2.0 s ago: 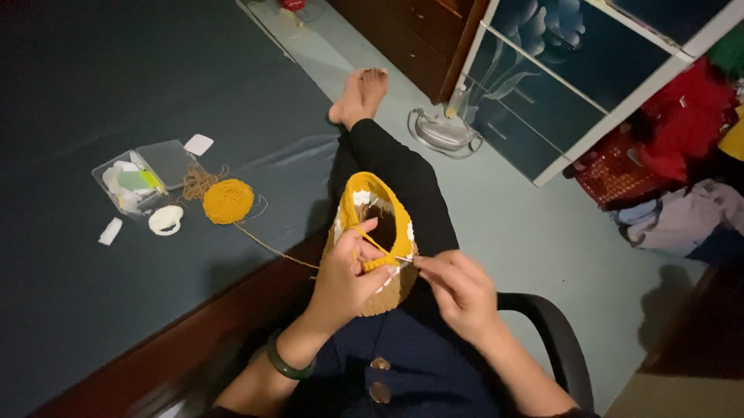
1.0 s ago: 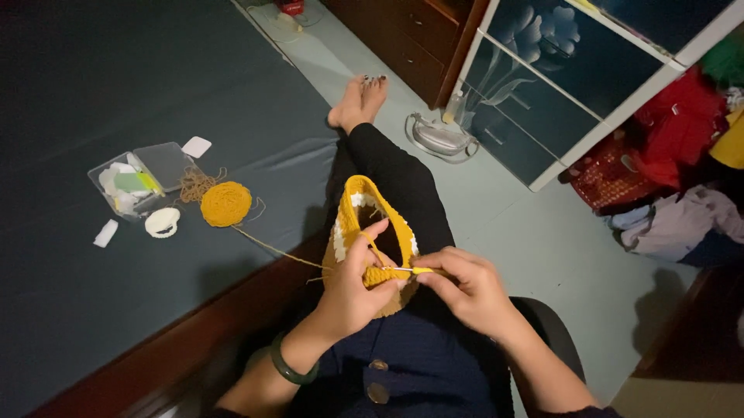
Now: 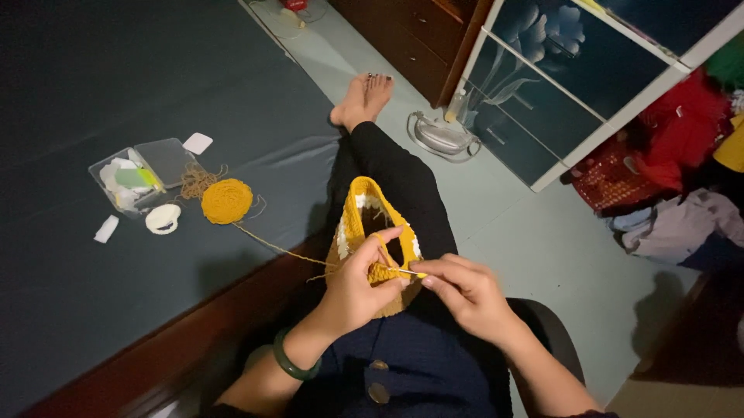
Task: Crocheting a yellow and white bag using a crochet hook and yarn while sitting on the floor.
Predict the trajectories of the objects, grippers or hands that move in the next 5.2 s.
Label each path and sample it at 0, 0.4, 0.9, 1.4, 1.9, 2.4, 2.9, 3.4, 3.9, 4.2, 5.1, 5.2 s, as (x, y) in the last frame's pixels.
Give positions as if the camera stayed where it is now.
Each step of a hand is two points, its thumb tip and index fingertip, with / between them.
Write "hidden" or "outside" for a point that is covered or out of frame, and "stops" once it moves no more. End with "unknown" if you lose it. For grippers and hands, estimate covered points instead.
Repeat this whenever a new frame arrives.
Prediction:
yellow, white and brown crocheted bag: (374, 245) (375, 247) (379, 246) (385, 245) (390, 247) (381, 243) (378, 241) (379, 241) (382, 253) (369, 259) (378, 255) (378, 256)
yellow-handled crochet hook: (418, 274) (418, 272) (427, 277) (430, 285) (435, 292) (407, 260) (414, 248) (410, 252) (404, 263) (396, 267) (400, 294) (398, 289)
left hand: (404, 283)/(401, 226) (405, 296)/(398, 222) (401, 314)/(406, 236) (387, 318)/(421, 250) (388, 321)/(426, 257) (408, 277)/(406, 259) (393, 267)/(393, 279) (381, 259)/(375, 258) (365, 267)/(369, 250) (313, 245)/(333, 223) (377, 281)/(395, 251) (373, 275)/(392, 252)
right hand: (427, 279)/(412, 270) (428, 272)/(417, 266) (440, 271)/(432, 272) (443, 273)/(436, 284) (442, 288)/(442, 293) (411, 267)/(406, 261) (401, 254)/(408, 264) (393, 262)/(394, 235) (404, 273)/(385, 265) (406, 277)/(395, 269) (405, 293)/(396, 282) (402, 296)/(392, 280)

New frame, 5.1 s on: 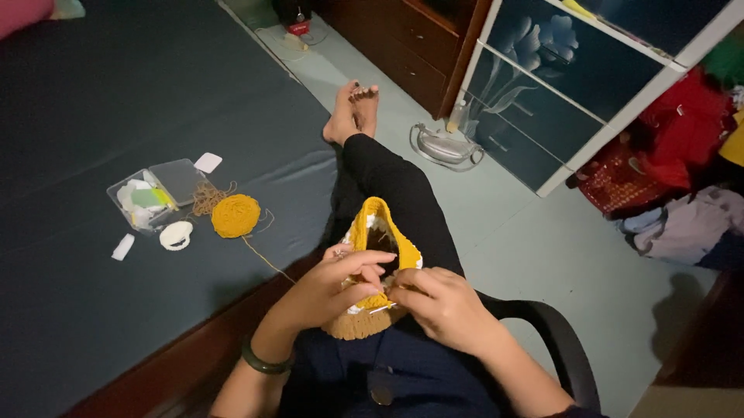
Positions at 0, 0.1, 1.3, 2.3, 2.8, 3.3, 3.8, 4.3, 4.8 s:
yellow-handled crochet hook: (396, 304) (394, 300) (404, 275) (425, 279) (413, 284) (400, 261) (407, 255) (402, 241) (398, 258)
left hand: (374, 293)/(390, 262) (369, 287)/(387, 264) (389, 282)/(387, 273) (387, 294)/(387, 294) (389, 287)/(389, 285) (393, 276)/(388, 274) (396, 276)/(390, 275) (397, 272)/(389, 277) (363, 262)/(364, 256)
right hand: (402, 303)/(392, 293) (399, 307)/(388, 291) (410, 285)/(394, 265) (433, 286)/(405, 277) (422, 288)/(393, 274) (409, 269)/(390, 258) (398, 264)/(392, 264) (396, 245)/(405, 257) (384, 272)/(378, 240)

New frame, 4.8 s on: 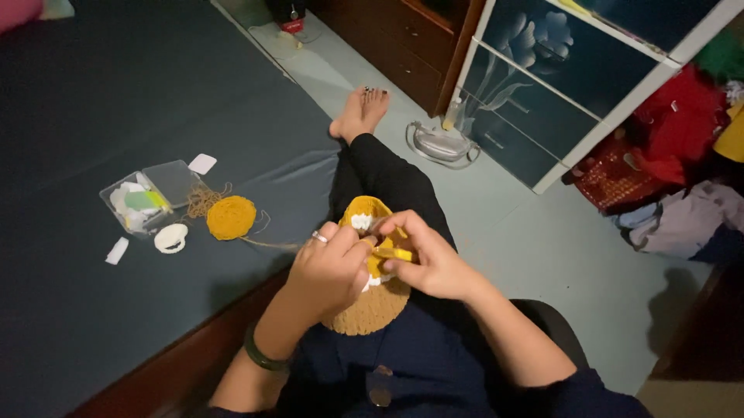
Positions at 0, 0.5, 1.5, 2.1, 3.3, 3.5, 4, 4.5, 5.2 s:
yellow, white and brown crocheted bag: (370, 269) (361, 267) (377, 255) stops
yellow-handled crochet hook: (399, 253) (395, 241) (396, 261) (393, 259) (407, 264) (405, 264) (409, 271) (408, 272) (413, 263)
left hand: (365, 256)/(365, 251) (335, 204)/(343, 200) (372, 267)/(384, 237) (366, 254)/(386, 226) (389, 271)/(388, 265) (388, 274)/(387, 268) stops
right hand: (384, 266)/(379, 235) (385, 251)/(388, 256) (399, 270)/(393, 260) (400, 265)/(387, 250) (408, 267)/(395, 252) (409, 268)/(397, 253) (413, 274)/(400, 265) (433, 270)/(404, 267) (421, 269)/(401, 252)

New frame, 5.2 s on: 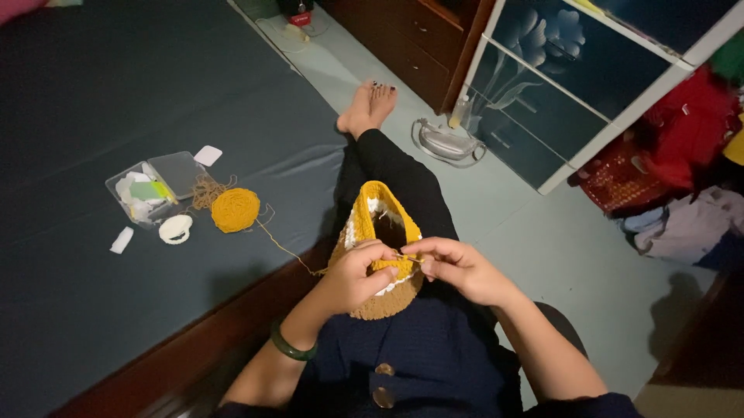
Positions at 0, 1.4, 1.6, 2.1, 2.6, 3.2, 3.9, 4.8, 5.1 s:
yellow-handled crochet hook: (418, 260) (398, 249) (396, 248) (408, 254) (412, 261) (408, 260) (407, 269) (416, 265) (418, 258)
left hand: (391, 274)/(396, 268) (372, 253)/(380, 245) (372, 255)/(377, 244) (390, 264)/(392, 255) (391, 267)/(392, 262) (394, 260)/(388, 254) (406, 269)/(392, 251) (401, 274)/(398, 269) (403, 255)/(401, 229)
right hand: (426, 266)/(406, 249) (407, 253)/(388, 247) (406, 253)/(385, 247) (421, 257)/(400, 252) (436, 257)/(411, 259) (423, 273)/(401, 254) (415, 274)/(400, 255) (426, 265)/(400, 253) (423, 262)/(403, 249)

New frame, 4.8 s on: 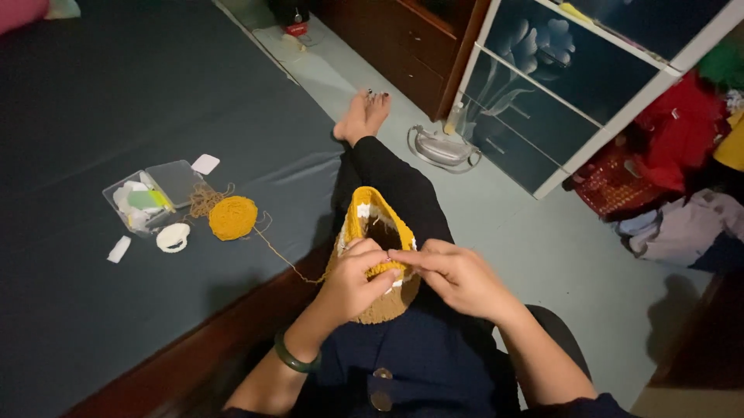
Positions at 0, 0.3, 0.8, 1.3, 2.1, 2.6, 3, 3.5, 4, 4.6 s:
yellow-handled crochet hook: (412, 266) (414, 259) (417, 259) (429, 271) (402, 256) (417, 264) (417, 262) (408, 271) (418, 270) (410, 264)
left hand: (398, 275)/(394, 270) (399, 256)/(397, 230) (404, 273)/(396, 236) (408, 290)/(418, 254) (395, 271)/(391, 258) (384, 269)/(386, 268) (387, 269)/(385, 268) (399, 275)/(390, 259) (401, 273)/(400, 264) (406, 267)/(402, 242)
right hand: (422, 266)/(396, 254) (418, 263)/(399, 250) (430, 260)/(417, 258) (447, 262)/(438, 273) (411, 260)/(391, 252) (428, 266)/(401, 262) (423, 270)/(399, 261) (410, 276)/(396, 262) (434, 276)/(409, 261) (412, 267)/(400, 254)

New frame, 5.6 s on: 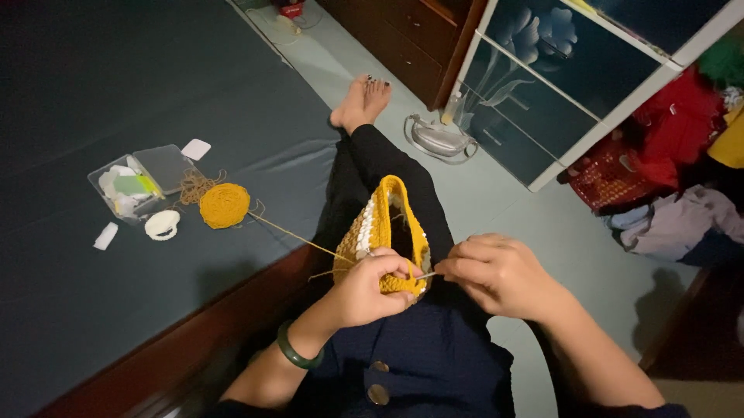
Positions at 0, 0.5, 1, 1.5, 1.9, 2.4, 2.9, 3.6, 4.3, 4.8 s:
yellow, white and brown crocheted bag: (382, 243) (386, 244) (379, 244) (372, 245) (372, 244) (365, 244) (365, 248) (368, 246) (374, 243) (378, 245)
yellow-handled crochet hook: (436, 273) (402, 256) (405, 261) (418, 260) (403, 260) (402, 266) (411, 263) (412, 255) (431, 265) (403, 253)
left hand: (412, 298)/(411, 276) (402, 272)/(390, 258) (375, 262)/(374, 266) (382, 263)/(380, 267) (381, 260)/(380, 259) (394, 267)/(383, 247) (392, 270)/(394, 263) (397, 266)/(395, 245) (397, 282)/(410, 270) (389, 266)/(391, 254)
right hand: (450, 264)/(445, 274) (418, 260)/(390, 251) (424, 261)/(395, 256) (423, 267)/(399, 258) (415, 268)/(393, 255) (406, 270)/(393, 255) (423, 269)/(394, 251) (422, 261)/(408, 253) (447, 256)/(438, 266) (411, 257)/(390, 245)

